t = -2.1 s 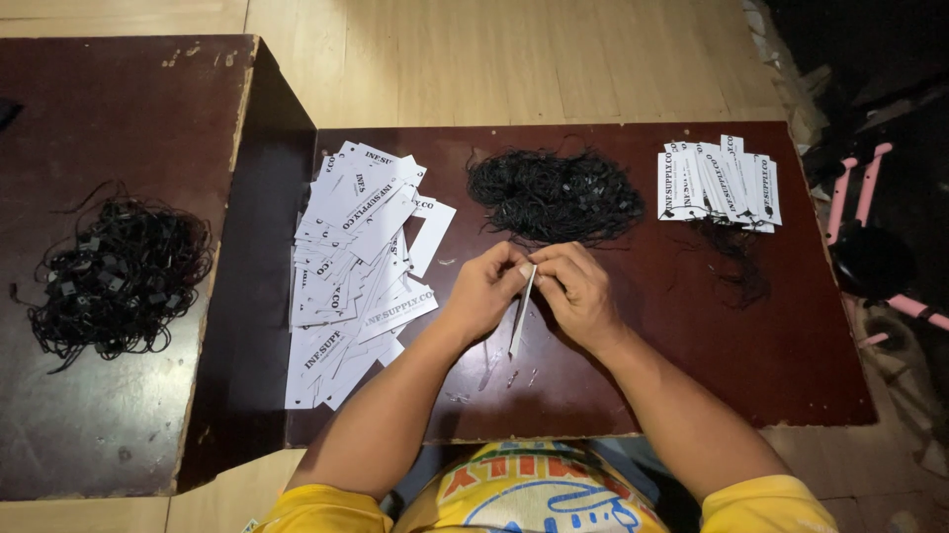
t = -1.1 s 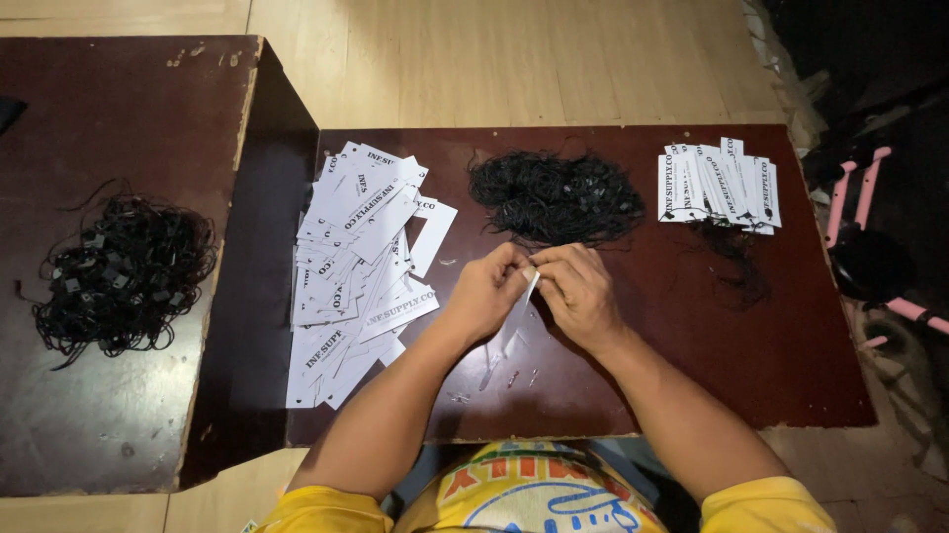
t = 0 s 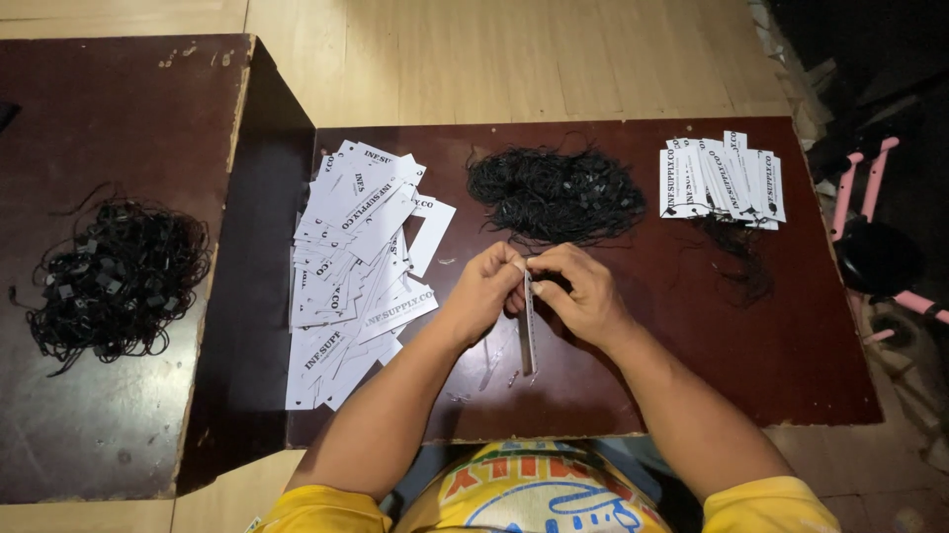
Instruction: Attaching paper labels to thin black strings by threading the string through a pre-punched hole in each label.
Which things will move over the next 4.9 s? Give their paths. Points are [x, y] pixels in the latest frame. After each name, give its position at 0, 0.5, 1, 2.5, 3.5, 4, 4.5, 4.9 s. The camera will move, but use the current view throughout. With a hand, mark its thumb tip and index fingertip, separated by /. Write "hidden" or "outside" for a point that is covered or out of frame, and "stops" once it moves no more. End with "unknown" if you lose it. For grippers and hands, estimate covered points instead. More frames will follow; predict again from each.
white printed paper label: [529, 320] [504, 313] [510, 284] [584, 190] [674, 169] [733, 168] [717, 173] [717, 173]
thin black string: [523, 262] [520, 265] [506, 256] [548, 253] [653, 242] [716, 234] hidden hidden
left hand: [521, 264]/[523, 273] [515, 258]/[516, 264] [487, 236]/[484, 242] [506, 261]/[499, 267] [551, 311]/[560, 295] [561, 332]/[579, 303] [554, 317]/[569, 289] [538, 281]/[545, 258]
right hand: [536, 278]/[528, 263] [534, 280]/[527, 264] [542, 279]/[543, 272] [606, 222]/[609, 220] [672, 202]/[678, 200] [746, 203]/[749, 191] [752, 199]/[765, 184] [689, 202]/[689, 190]

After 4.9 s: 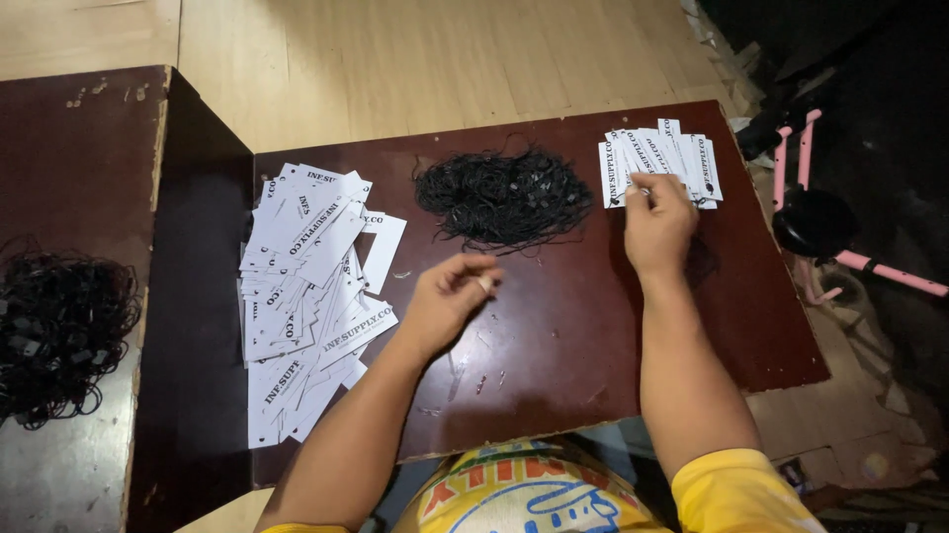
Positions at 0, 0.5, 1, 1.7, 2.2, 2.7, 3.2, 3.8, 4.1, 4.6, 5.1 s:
thin black string: hidden [537, 244] [535, 246] [534, 269] [532, 263] [525, 274] [507, 276] [510, 274] [510, 279] [510, 281] [508, 286]
left hand: [494, 285]/[499, 261] [491, 286]/[494, 269] [489, 285]/[489, 269] [530, 318]/[530, 306] [509, 291]/[514, 269] [505, 294]/[510, 263] [495, 286]/[504, 258] [514, 308]/[508, 241] [531, 328]/[512, 243] [532, 333]/[514, 244] [522, 313]/[503, 235]
right hand: [631, 191]/[629, 180] [590, 226]/[591, 223] [589, 230]/[593, 226] [546, 273]/[543, 268] [559, 245]/[558, 243] [552, 252]/[547, 246] [510, 279]/[512, 269] [506, 266]/[524, 261] [509, 269]/[520, 268] [511, 279]/[513, 280] [511, 282]/[510, 287]

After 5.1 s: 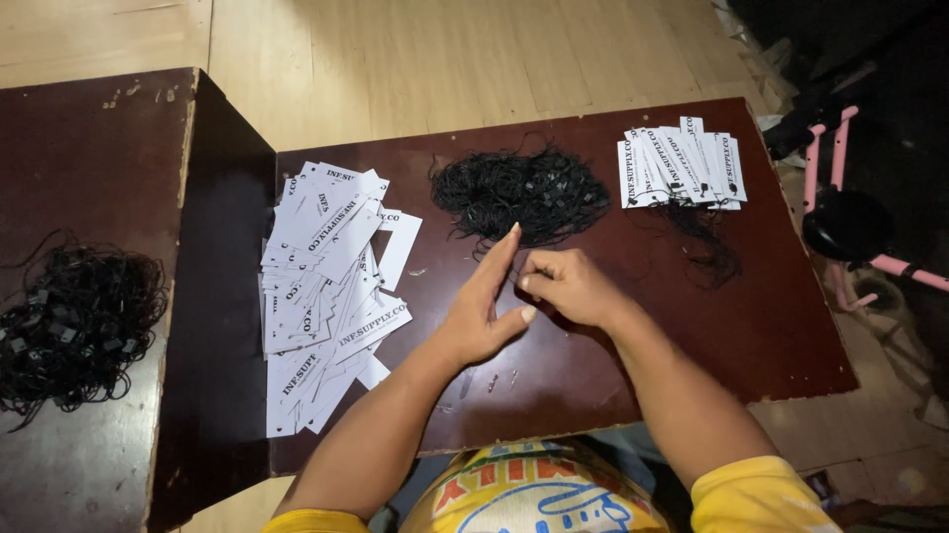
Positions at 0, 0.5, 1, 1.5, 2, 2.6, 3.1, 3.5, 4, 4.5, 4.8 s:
thin black string: [520, 284] [518, 284] [520, 256] [521, 251] [513, 263] [497, 275] stops
left hand: [533, 311]/[515, 233] [501, 275]/[508, 259] [486, 263]/[490, 258] [475, 259]/[481, 252] [493, 278]/[493, 267] [499, 278]/[502, 248] [504, 285]/[512, 245] [503, 285]/[514, 249] [496, 278]/[503, 247] [388, 239]/[362, 221] [372, 246]/[349, 236]
right hand: [523, 280]/[523, 285] [533, 280]/[534, 286] [563, 246]/[563, 254] [566, 243]/[568, 250] [546, 249]/[541, 242] [500, 284]/[500, 277] [498, 290]/[501, 292] [499, 290]/[504, 294] [505, 280]/[509, 288] stops

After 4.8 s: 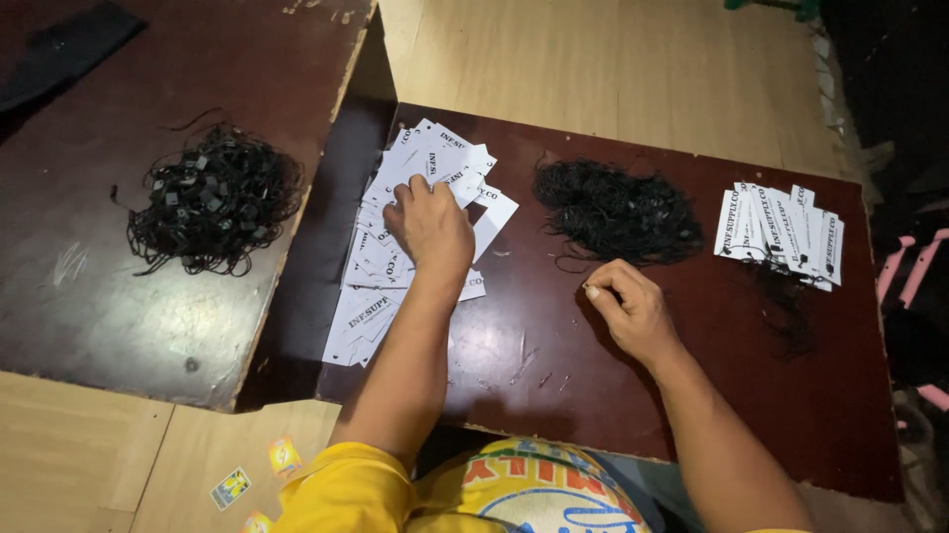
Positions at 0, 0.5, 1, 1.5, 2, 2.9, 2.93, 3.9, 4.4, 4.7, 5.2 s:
white printed paper label: hidden [469, 190] [508, 213] [486, 198] [482, 194] [540, 232] [543, 233] [577, 279] [572, 290] [573, 290] [575, 309]
left hand: [457, 218]/[442, 201] [475, 213]/[454, 198] [520, 240]/[498, 211] [480, 217]/[474, 209] [480, 201]/[484, 198] [550, 243]/[547, 224] [552, 244]/[551, 226] [583, 276]/[596, 258] [584, 286]/[599, 261] [585, 289]/[600, 265] [580, 276]/[593, 271]
right hand: [592, 285]/[590, 294] [582, 290]/[579, 296] [583, 288]/[582, 295] [583, 287]/[581, 295] [582, 289]/[581, 295] [575, 288]/[573, 292] [576, 287]/[575, 291] [597, 274]/[599, 277] stops

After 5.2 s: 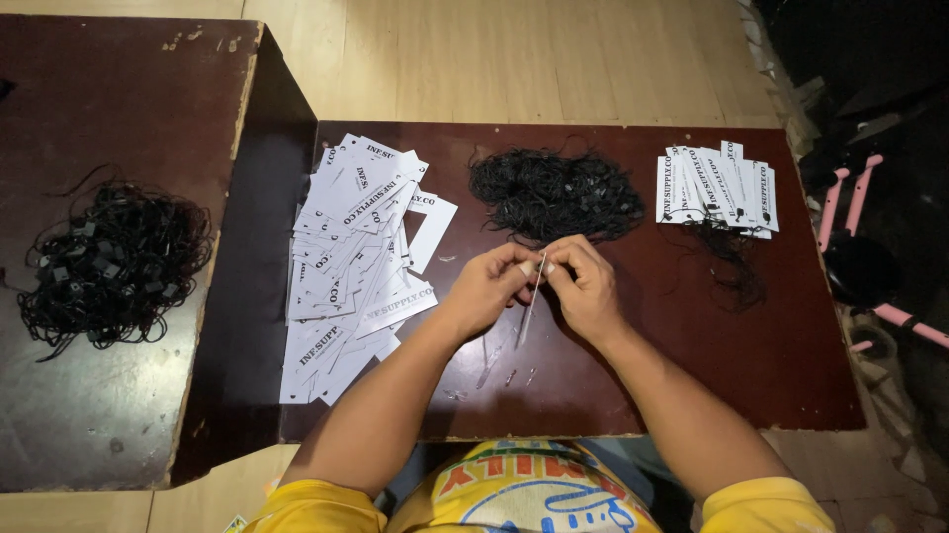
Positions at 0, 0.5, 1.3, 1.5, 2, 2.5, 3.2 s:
left hand: [529, 267]/[541, 260] [531, 270]/[538, 265] [527, 271]/[526, 274] stops
right hand: [548, 262]/[548, 272] [542, 267]/[542, 276] [539, 272]/[535, 276] [538, 274]/[534, 276] stops

